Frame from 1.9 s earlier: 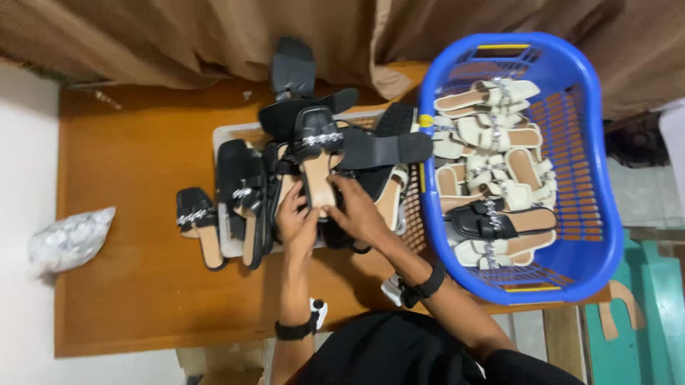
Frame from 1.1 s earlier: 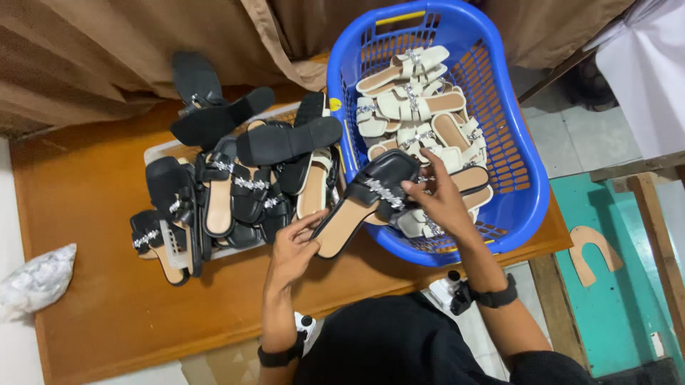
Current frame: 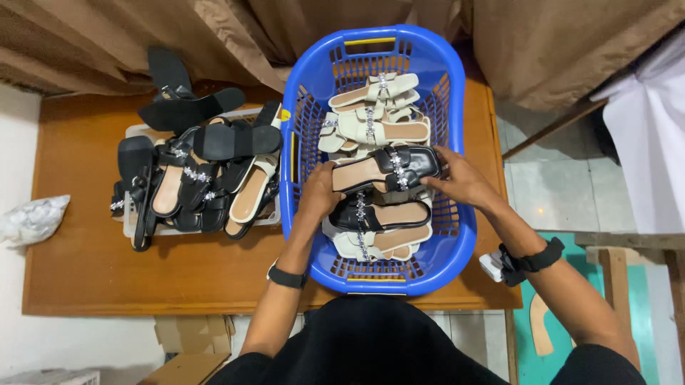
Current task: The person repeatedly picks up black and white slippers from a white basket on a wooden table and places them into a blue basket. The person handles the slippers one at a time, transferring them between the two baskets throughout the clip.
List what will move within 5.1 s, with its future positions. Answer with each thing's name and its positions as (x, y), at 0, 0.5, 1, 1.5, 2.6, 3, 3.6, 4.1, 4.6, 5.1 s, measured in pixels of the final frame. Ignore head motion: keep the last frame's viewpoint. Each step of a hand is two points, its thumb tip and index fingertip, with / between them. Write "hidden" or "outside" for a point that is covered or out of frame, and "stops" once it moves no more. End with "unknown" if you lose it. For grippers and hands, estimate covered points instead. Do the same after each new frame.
black rhinestone slipper: (238, 140) (238, 140) (238, 140) (238, 140) (238, 138) (259, 131) (262, 110) (283, 131) (390, 82) (386, 93)
left hand: (342, 197)/(334, 166) (334, 188)/(341, 155) (336, 208)/(320, 183) (263, 255)/(256, 231) (167, 195)/(166, 179) (173, 188)/(173, 176) (161, 187)/(174, 175) (171, 194)/(160, 160) (318, 137)/(309, 96) (360, 109)/(330, 96)
right hand: (424, 182)/(433, 146) (421, 191)/(422, 154) (422, 186)/(423, 162) (350, 256)/(346, 221) (196, 192)/(192, 161) (227, 167)/(203, 133) (183, 167)/(191, 146) (208, 223)/(210, 203) (378, 87)/(379, 74) (412, 94)/(411, 90)

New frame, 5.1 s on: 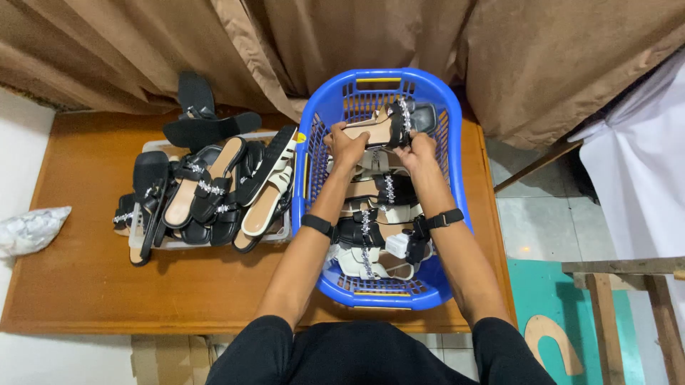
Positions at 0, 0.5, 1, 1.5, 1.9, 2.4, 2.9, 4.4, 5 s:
black rhinestone slipper: (385, 128) (385, 148) (389, 154) (384, 154) stops
black rhinestone slipper: (218, 180) (218, 180) (218, 180) (218, 180) (218, 180) (218, 180) (225, 171) (308, 236) (387, 246)
left hand: (368, 136)/(341, 124) (373, 151)/(368, 135) (370, 172)/(366, 149) (360, 150)/(352, 127) (243, 199)/(234, 180) (179, 226)/(171, 218) (185, 221)/(176, 210) (269, 266)/(278, 227) (345, 256)/(346, 234)
right hand: (412, 127)/(411, 124) (400, 142)/(408, 133) (390, 167)/(384, 158) (371, 155)/(365, 138) (285, 189)/(272, 167) (195, 196)/(187, 182) (197, 196)/(197, 175) (323, 242)/(341, 189) (437, 247)/(437, 232)

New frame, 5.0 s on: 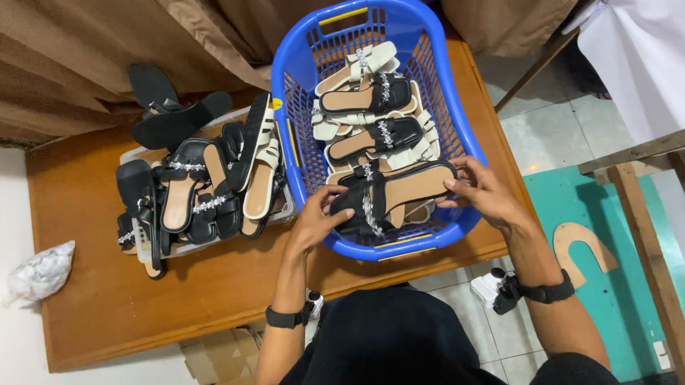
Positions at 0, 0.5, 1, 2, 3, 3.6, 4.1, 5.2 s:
black rhinestone slipper: (394, 195) (398, 200) (397, 215) (405, 212) hidden hidden hidden (400, 214)
black rhinestone slipper: (182, 188) (182, 188) (182, 188) (182, 188) (182, 188) (191, 184) (189, 186) (245, 212)
left hand: (352, 214)/(348, 192) (358, 209)/(357, 187) (353, 219)/(360, 198) (360, 231)/(356, 223) (163, 286)/(161, 280) (145, 248)/(139, 238) (135, 244)/(141, 237) (185, 279)/(189, 234)
right hand: (446, 181)/(443, 166) (444, 203)/(441, 163) (438, 205)/(438, 192) (440, 206)/(435, 203) (198, 255)/(198, 239) (147, 246)/(119, 219) (144, 243)/(118, 218) (205, 232)/(202, 192)

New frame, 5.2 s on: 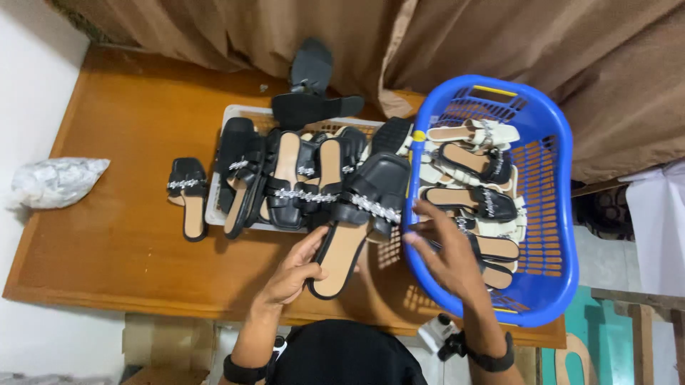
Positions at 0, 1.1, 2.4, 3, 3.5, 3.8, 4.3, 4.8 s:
black rhinestone slipper: (359, 222) (503, 119) (459, 135) (488, 126) (476, 132) stops
left hand: (321, 270)/(329, 227) (508, 117)/(492, 113) (477, 160)/(480, 138) (522, 130)/(506, 105) (458, 189)/(440, 157) (345, 242)/(326, 220) (222, 264)/(212, 252) (224, 229)/(209, 221)
right hand: (403, 243)/(411, 205) (582, 135)/(592, 131) (496, 152)/(503, 139) (523, 130)/(539, 109) (508, 184)/(500, 153) (423, 218)/(412, 187) (275, 233)/(269, 211) (237, 206)/(242, 189)

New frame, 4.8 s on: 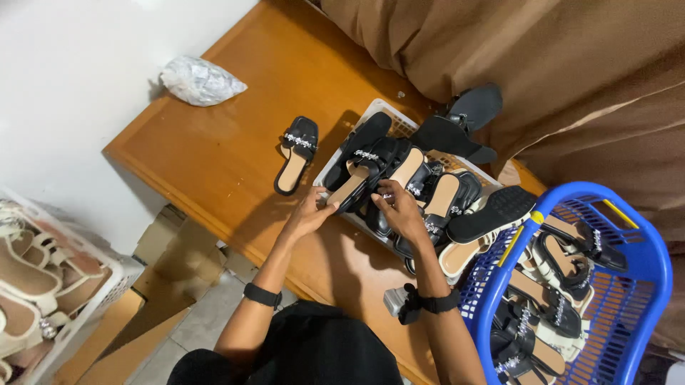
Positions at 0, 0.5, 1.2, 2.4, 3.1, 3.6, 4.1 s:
black rhinestone slipper: (359, 176) (362, 175) (386, 183) (565, 376) (560, 362) (565, 364) (580, 363)
left hand: (336, 204)/(322, 188) (349, 209)/(332, 180) (383, 234)/(379, 193) outside outside outside outside/(566, 369)
right hand: (374, 196)/(381, 183) (362, 179)/(376, 164) (415, 204)/(433, 181) outside outside outside/(589, 384) outside/(595, 384)

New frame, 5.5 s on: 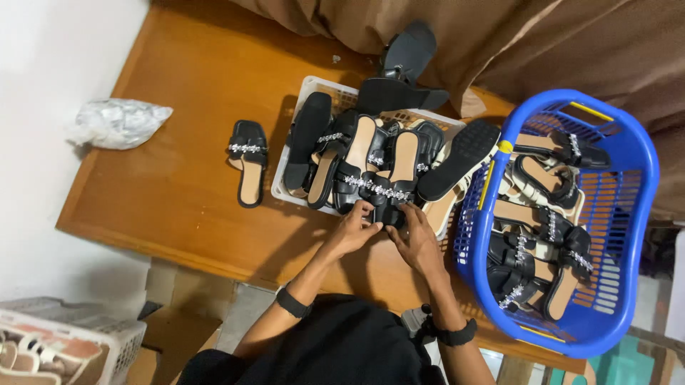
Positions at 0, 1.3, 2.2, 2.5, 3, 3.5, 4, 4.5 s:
black rhinestone slipper: (399, 180) (437, 272) (556, 274) (530, 251) (516, 247) (513, 244) (502, 250) (502, 250)
left hand: (380, 226)/(371, 210) (417, 247)/(423, 234) (574, 304)/(558, 268) (547, 292)/(555, 268) (525, 297)/(524, 274) (534, 301)/(533, 277) (449, 294)/(452, 269) (361, 259)/(357, 237)
right hand: (390, 228)/(403, 205) (482, 311)/(514, 270) (572, 306)/(571, 282) (548, 297)/(545, 264) (551, 309)/(541, 283) (541, 309)/(532, 287) (527, 320)/(525, 292) (411, 265)/(414, 243)

